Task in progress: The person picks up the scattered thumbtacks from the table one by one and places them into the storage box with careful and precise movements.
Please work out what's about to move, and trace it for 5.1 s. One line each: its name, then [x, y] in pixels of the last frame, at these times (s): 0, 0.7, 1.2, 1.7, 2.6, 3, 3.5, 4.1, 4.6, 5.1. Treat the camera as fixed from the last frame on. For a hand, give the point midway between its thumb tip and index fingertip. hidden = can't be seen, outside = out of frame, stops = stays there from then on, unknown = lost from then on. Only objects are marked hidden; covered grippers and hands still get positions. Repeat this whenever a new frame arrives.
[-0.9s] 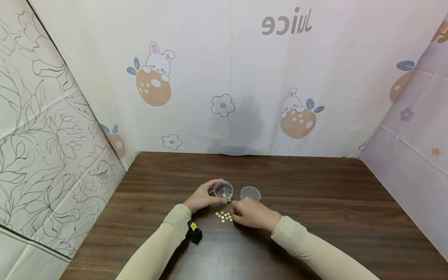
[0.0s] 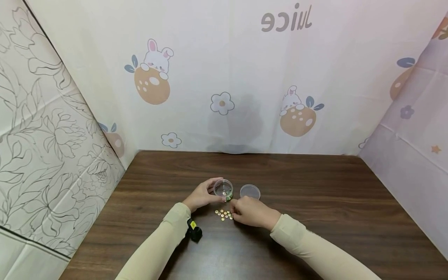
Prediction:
gold thumbtack: [233, 215] [232, 214] [229, 199] [226, 191] hidden hidden hidden hidden hidden hidden
right hand: [240, 216] [240, 213] [236, 200] [233, 192] [234, 194] [235, 201] [237, 216] [238, 221] [239, 219] [238, 210]

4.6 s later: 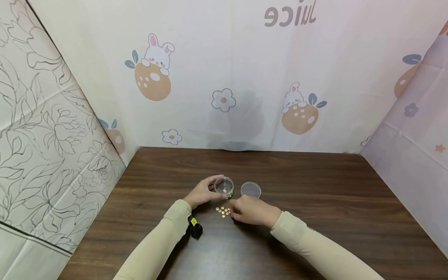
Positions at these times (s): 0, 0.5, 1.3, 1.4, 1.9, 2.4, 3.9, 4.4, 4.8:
gold thumbtack: [232, 215] [232, 207] [228, 185] [228, 184] [227, 184] hidden hidden hidden hidden
right hand: [240, 217] [239, 208] [236, 187] [236, 186] [235, 185] [236, 190] [238, 214] [239, 211] [237, 204]

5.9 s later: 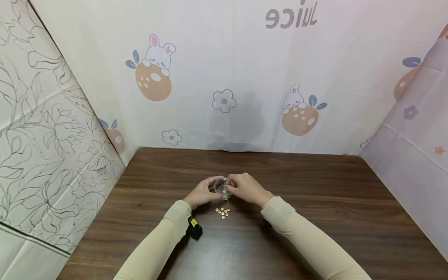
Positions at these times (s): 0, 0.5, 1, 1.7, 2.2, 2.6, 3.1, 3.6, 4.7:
gold thumbtack: [229, 210] [229, 210] [229, 210] [229, 211] [230, 211] [230, 210] [229, 192] [227, 187] hidden
right hand: [234, 187] [236, 191] [236, 207] [236, 213] [238, 212] [238, 213] [235, 194] [234, 189] [235, 208]

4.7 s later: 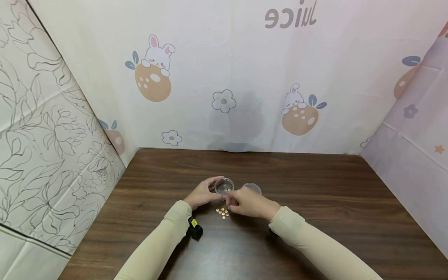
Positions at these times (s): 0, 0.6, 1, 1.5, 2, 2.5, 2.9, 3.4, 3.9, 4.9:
gold thumbtack: [227, 215] [227, 215] [228, 215] [228, 215] [228, 205] [227, 187] [227, 186] hidden hidden hidden
right hand: [235, 208] [234, 217] [236, 218] [235, 216] [234, 206] [234, 190] [234, 187] [235, 190] [234, 211] [234, 214]

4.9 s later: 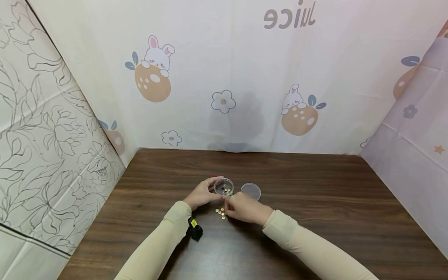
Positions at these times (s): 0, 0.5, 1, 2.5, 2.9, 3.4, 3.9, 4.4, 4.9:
gold thumbtack: [226, 212] [226, 209] [225, 195] hidden hidden hidden hidden hidden hidden
gold thumbtack: [223, 218] [223, 218] [223, 218] [223, 218] [223, 218] [223, 218] [224, 218] [224, 214] [226, 191]
right hand: [233, 214] [233, 211] [232, 198] [230, 200] [231, 215] [231, 221] [234, 218] [233, 214] [233, 192]

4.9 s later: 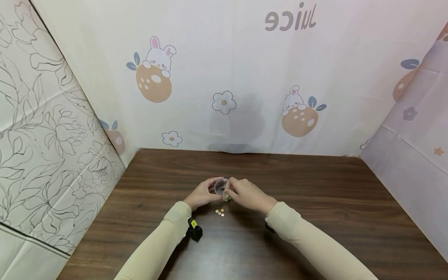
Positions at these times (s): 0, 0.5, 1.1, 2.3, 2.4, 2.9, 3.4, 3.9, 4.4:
gold thumbtack: [223, 215] [223, 215] [223, 215] [222, 215] [222, 215] [223, 215] [223, 212] [225, 193] [223, 188]
right hand: [233, 193] [232, 191] [231, 193] [229, 216] [229, 216] [231, 215] [230, 213] [230, 196] [231, 190]

